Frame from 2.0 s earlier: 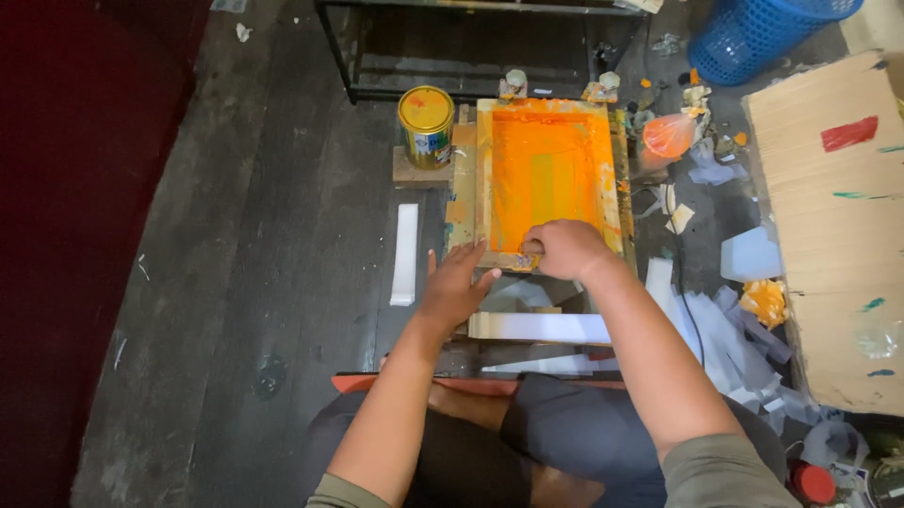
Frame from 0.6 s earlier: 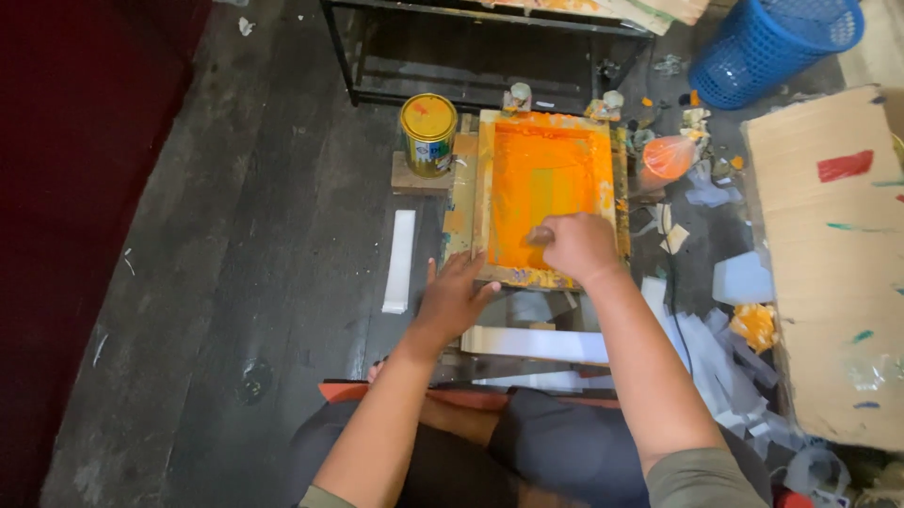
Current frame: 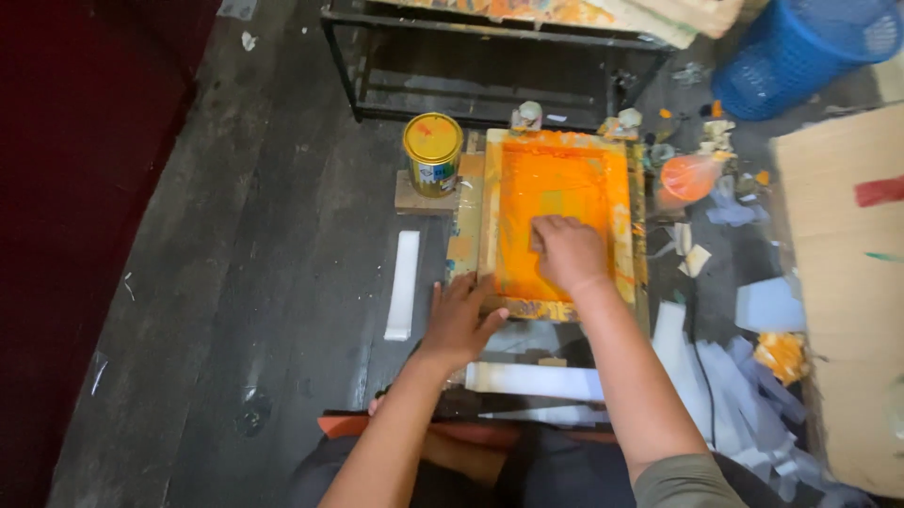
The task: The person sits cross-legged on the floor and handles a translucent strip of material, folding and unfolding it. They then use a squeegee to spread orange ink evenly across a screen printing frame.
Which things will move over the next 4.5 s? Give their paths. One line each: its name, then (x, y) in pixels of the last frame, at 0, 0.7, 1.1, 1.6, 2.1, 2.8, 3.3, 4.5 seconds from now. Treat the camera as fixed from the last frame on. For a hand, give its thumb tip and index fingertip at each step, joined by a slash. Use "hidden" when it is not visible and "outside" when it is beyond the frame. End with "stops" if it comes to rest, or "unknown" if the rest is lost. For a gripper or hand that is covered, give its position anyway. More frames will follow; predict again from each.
small wooden squeegee: (547, 236) (553, 261) (547, 215) (551, 300) (555, 223) (555, 306) (550, 256) (549, 240)
left hand: (509, 309)/(494, 276) (504, 322)/(492, 285) (508, 305)/(494, 270) (502, 337)/(489, 301) (515, 277)/(497, 240) (522, 343)/(515, 295) (543, 262)/(539, 237) (537, 245)/(541, 224)
right hand: (549, 250)/(533, 225) (556, 276)/(542, 262) (545, 225)/(537, 208) (558, 315)/(536, 293) (558, 240)/(545, 227) (560, 322)/(541, 290) (569, 266)/(554, 242) (565, 250)/(556, 239)

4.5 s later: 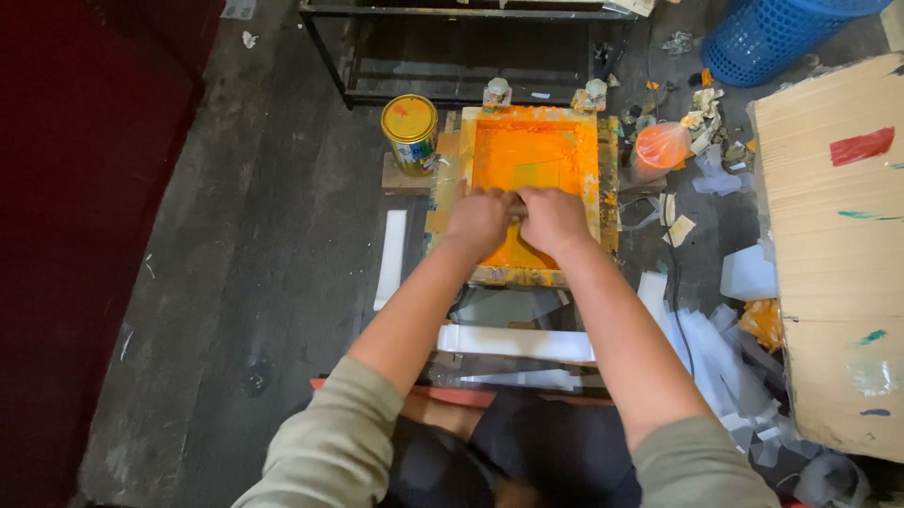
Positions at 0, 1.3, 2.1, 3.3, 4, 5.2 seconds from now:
small wooden squeegee: (517, 210) (511, 232) (511, 235) (590, 265) (583, 273) (577, 269)
left hand: (507, 216)/(512, 197) (505, 238)/(508, 216) (501, 247)/(510, 222) (461, 298)/(447, 269) stops
right hand: (529, 219)/(522, 209) (531, 246)/(518, 215) (531, 248)/(513, 216) (586, 293)/(573, 253) (578, 301)/(564, 260) (561, 298)/(551, 259)

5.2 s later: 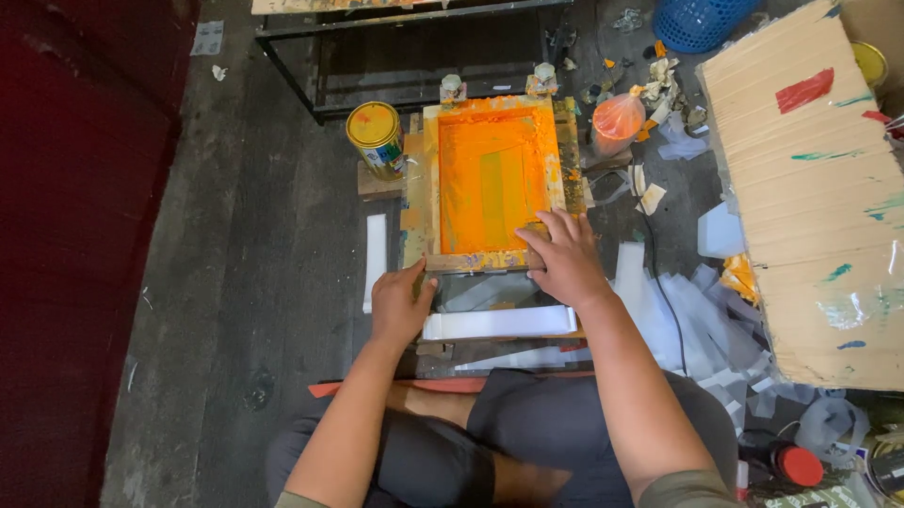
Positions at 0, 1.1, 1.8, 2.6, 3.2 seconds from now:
small wooden squeegee: (544, 243) (553, 236) (560, 199) (564, 193) (555, 217)
orange-inked wooden screen printing frame: (493, 183) (495, 183) (491, 162) (493, 161) (488, 171)
translucent strip: hidden hidden (495, 254) (498, 255) (472, 306)
left hand: (431, 282)/(422, 261) (430, 284)/(421, 260) (472, 292)/(472, 279) (485, 292)/(484, 285) (408, 303)/(403, 292)
right hand: (532, 272)/(518, 236) (530, 260)/(517, 240) (531, 233)/(530, 214) (533, 231)/(545, 200) (531, 248)/(535, 215)

